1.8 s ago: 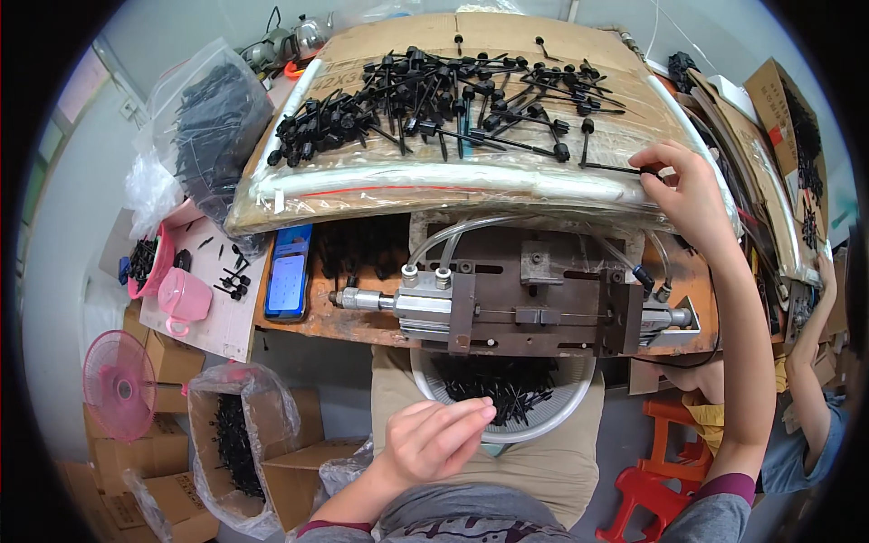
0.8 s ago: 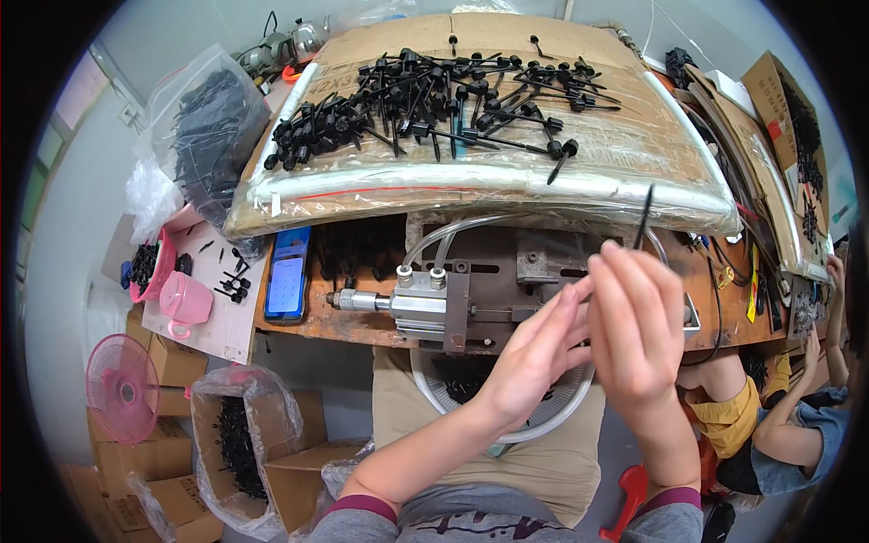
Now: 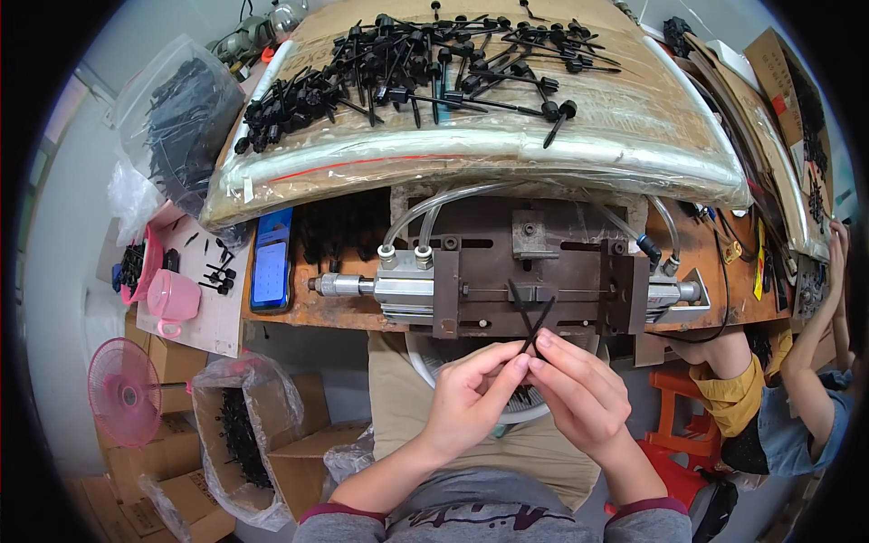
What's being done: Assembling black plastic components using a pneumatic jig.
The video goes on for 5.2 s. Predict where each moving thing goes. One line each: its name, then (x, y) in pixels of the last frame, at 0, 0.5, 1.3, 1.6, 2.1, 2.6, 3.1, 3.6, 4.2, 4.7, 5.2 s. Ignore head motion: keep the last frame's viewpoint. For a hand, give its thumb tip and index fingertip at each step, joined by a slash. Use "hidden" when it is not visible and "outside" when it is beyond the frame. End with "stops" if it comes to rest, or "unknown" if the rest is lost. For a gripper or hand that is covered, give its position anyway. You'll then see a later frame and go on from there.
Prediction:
black plastic stem with knob: (523, 316) (534, 292) (535, 282) (528, 307) hidden hidden hidden hidden hidden hidden hidden
black plastic stem with knob: (536, 327) (483, 337) (489, 334) (488, 328) (551, 286) (539, 283) (535, 282) (532, 281) hidden hidden hidden
handful of black plastic stems: hidden hidden hidden hidden (498, 87) (547, 98) (634, 75) (677, 263) (585, 368) (647, 368) (641, 385)
black plastic stem with knob: hidden hidden hidden hidden hidden hidden hidden hidden (551, 354) (534, 285) (535, 285)
left hand: (520, 364)/(533, 343) (479, 362)/(481, 333) (477, 406)/(468, 347) (493, 389)/(486, 353) (537, 360)/(540, 341) (537, 355)/(537, 334) (530, 354)/(532, 333) (530, 355)/(533, 333) (540, 400)/(546, 366) (527, 358)/(533, 339) (538, 368)/(540, 340)
right hand: (538, 377)/(540, 355) (523, 363)/(538, 347) (540, 358)/(540, 338) (608, 168)/(598, 131) (535, 81)/(482, 63) (560, 104)/(531, 82) (606, 77)/(605, 53) (644, 243)/(668, 207) (565, 394)/(569, 380) (620, 371)/(647, 359) (597, 395)/(620, 393)

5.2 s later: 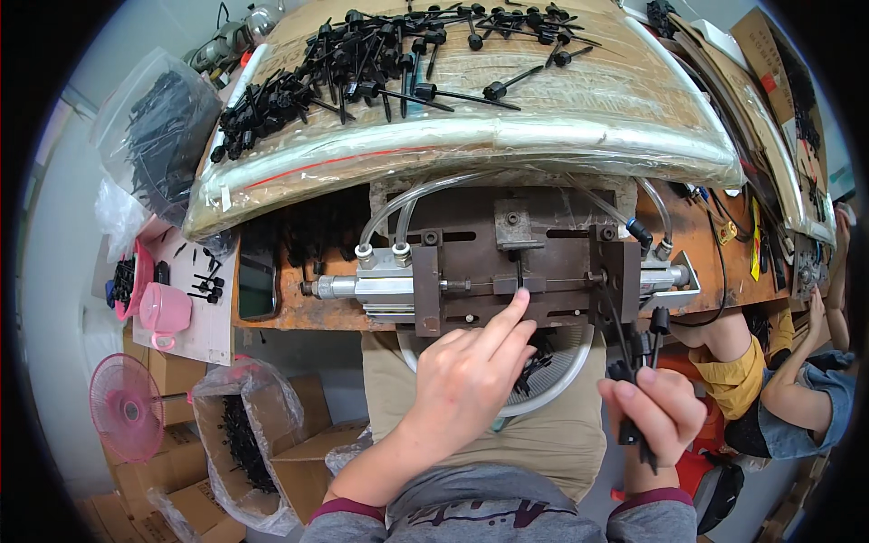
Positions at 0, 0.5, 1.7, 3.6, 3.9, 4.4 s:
handful of black plastic stems: (635, 377) (573, 375) (628, 371) (610, 355) (633, 373) (634, 375)
black plastic stem with knob: hidden (551, 362) (519, 291) hidden hidden hidden
black plastic stem with knob: hidden hidden hidden (546, 352) (518, 276) (520, 288)
left hand: (528, 362)/(529, 333) (544, 406)/(546, 368) (542, 382)/(548, 344) (536, 394)/(541, 364) (524, 353)/(523, 333) (540, 381)/(540, 342)
right hand: (590, 389)/(613, 388) (560, 417)/(548, 399) (665, 346)/(648, 342) (615, 355)/(607, 333) (613, 385)/(625, 363) (604, 385)/(608, 361)

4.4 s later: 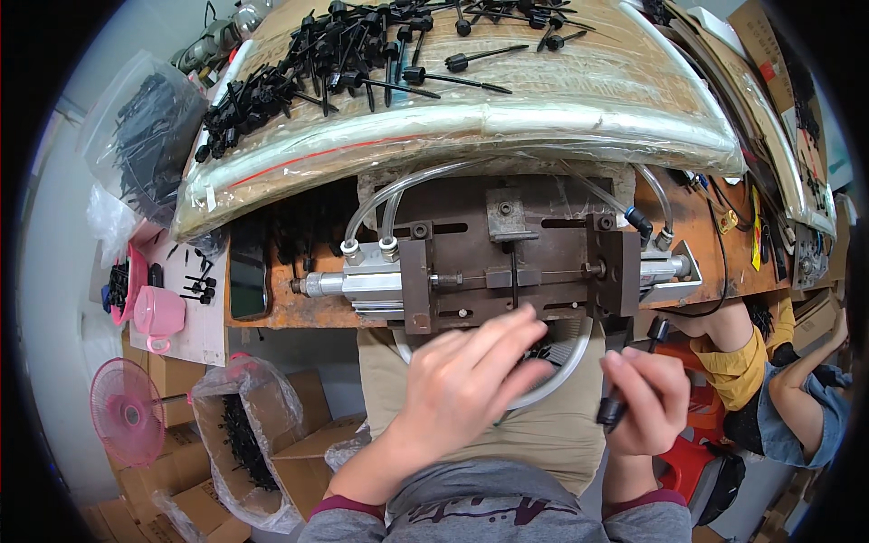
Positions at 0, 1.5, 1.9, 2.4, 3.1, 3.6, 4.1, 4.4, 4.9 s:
black plastic stem with knob: hidden (584, 352) (570, 355) (565, 377) (559, 357) (513, 275) (512, 263) (517, 261) hidden
black plastic stem with knob: (482, 56) (482, 56) (482, 56) (482, 56) (482, 56) (482, 56) (462, 65) (486, 66) (522, 350)
black plastic stem with knob: (451, 80) (451, 80) (451, 80) (451, 80) (451, 80) (451, 80) (451, 80) (456, 68) (552, 265)
left hand: (537, 377)/(536, 337) (553, 429)/(575, 409) (538, 420)/(558, 406) (534, 438)/(542, 414) (528, 427)/(535, 404) (512, 356)/(514, 334) (515, 343)/(516, 325) (518, 342)/(519, 325) (495, 407)/(499, 356)
right hand: (604, 381)/(608, 357) (564, 365)/(584, 366) (558, 363)/(566, 363) (585, 340)/(561, 339) (563, 356)/(549, 345) (577, 313)/(581, 296) (484, 75)/(480, 58) (503, 72)/(487, 53) (541, 336)/(530, 301)

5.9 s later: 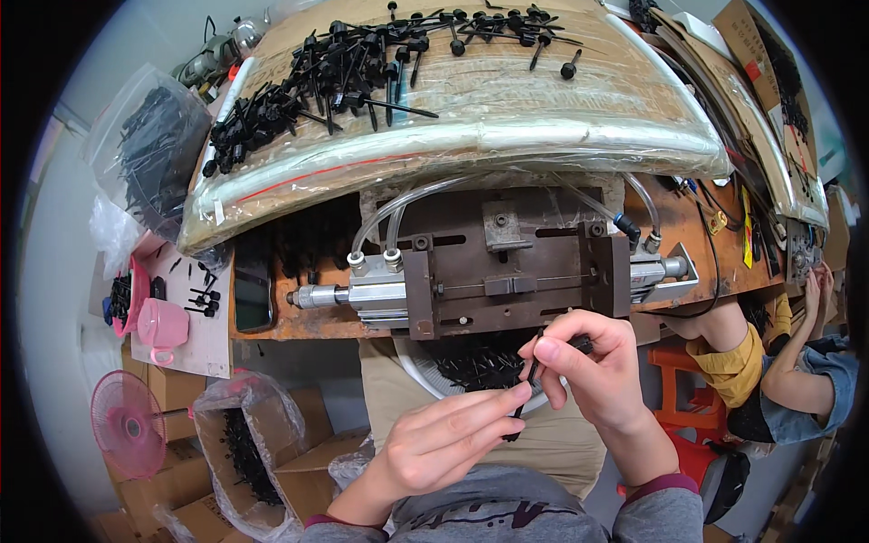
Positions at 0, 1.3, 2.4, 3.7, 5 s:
black plastic stem with knob: (524, 391) (512, 277) hidden hidden hidden
black plastic stem with knob: (577, 345) (552, 327) (516, 272) hidden hidden
bunch of black plastic stems: hidden hidden hidden (504, 65) (487, 87)
left hand: (499, 440)/(515, 418) (503, 352)/(512, 329) (517, 434)/(517, 407) (494, 448)/(491, 438) unknown
right hand: (539, 346)/(528, 350) (545, 383)/(549, 359) (529, 356)/(525, 333) (519, 79)/(482, 43) (530, 96)/(496, 69)

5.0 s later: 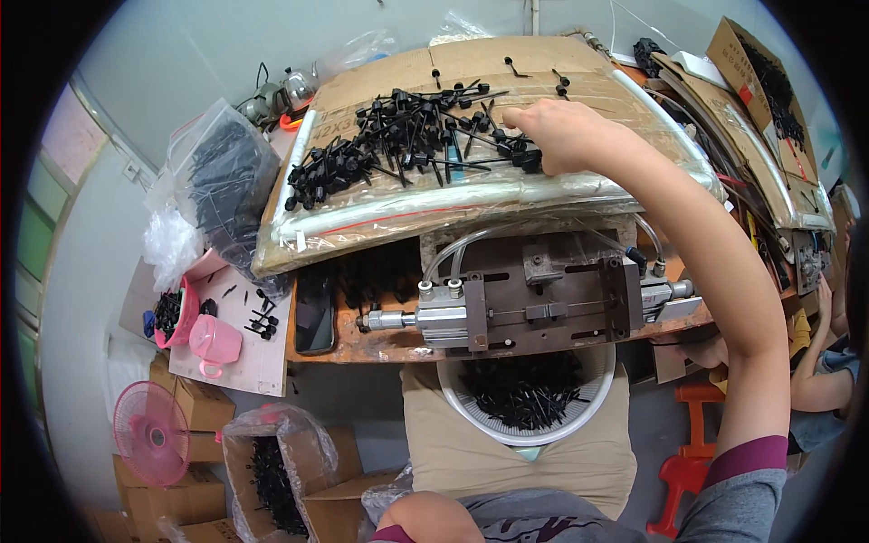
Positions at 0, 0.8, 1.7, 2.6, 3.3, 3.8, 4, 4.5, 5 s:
bunch of black plastic stems: (521, 149) (553, 102) (555, 143) (579, 150) stops
left hand: outside (502, 396)/(507, 379) (495, 395)/(511, 389) (496, 412)/(510, 390) (522, 420)/(534, 399) (529, 429)/(535, 404) (527, 428)/(532, 402) (530, 427)/(534, 402) (534, 434)/(538, 407)
right hand: (556, 156)/(528, 134) (548, 109)/(543, 90) (557, 148)/(542, 135) (537, 347)/(524, 324) (549, 407)/(542, 387) (549, 411)/(548, 391) (552, 412)/(554, 394) (546, 416)/(549, 402) (548, 416)/(553, 407)

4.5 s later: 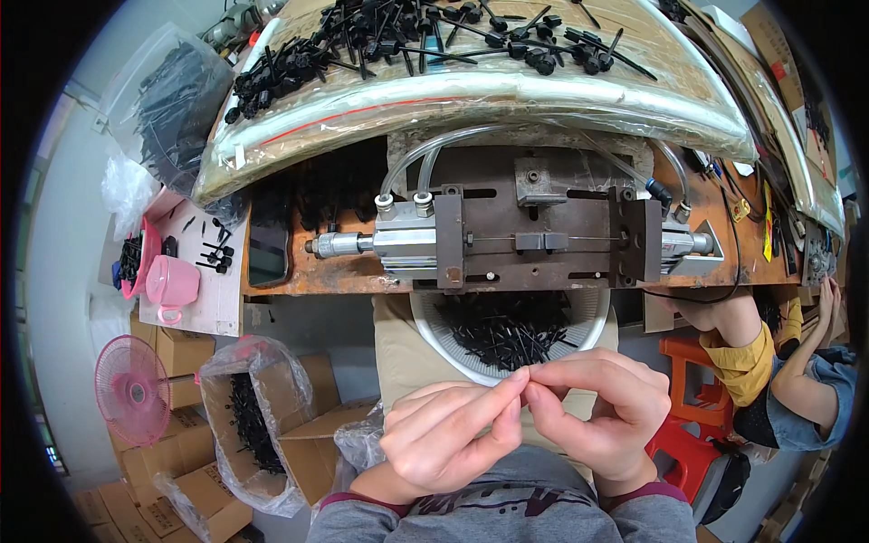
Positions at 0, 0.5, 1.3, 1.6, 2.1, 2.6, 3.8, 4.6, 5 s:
bunch of black plastic stems: (596, 56) (596, 56) (596, 56) (596, 56) (596, 56) (596, 56) (596, 56) (582, 58) (623, 53)
left hand: (510, 394)/(518, 367) (515, 401)/(522, 373) (510, 395)/(522, 366) (508, 396)/(518, 367) (502, 401)/(514, 372) (493, 394)/(507, 369) (518, 434)/(485, 373) (487, 427)/(470, 372) (470, 432)/(473, 376)

